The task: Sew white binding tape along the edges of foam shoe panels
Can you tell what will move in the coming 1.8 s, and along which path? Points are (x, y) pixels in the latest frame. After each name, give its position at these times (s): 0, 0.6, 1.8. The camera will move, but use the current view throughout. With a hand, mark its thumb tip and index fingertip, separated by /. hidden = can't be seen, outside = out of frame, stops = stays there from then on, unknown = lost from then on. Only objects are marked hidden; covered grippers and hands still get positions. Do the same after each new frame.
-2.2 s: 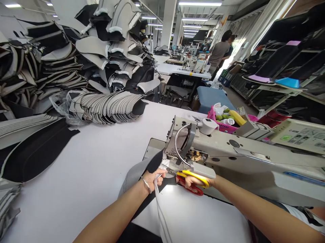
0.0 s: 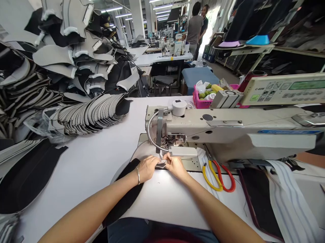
black and grey foam shoe panel: (129, 177) (130, 171) (138, 135)
left hand: (154, 165)/(161, 164) (159, 165)/(162, 166) (155, 149)/(155, 151)
right hand: (164, 163)/(163, 163) (168, 163)/(160, 160) (165, 162)/(159, 154)

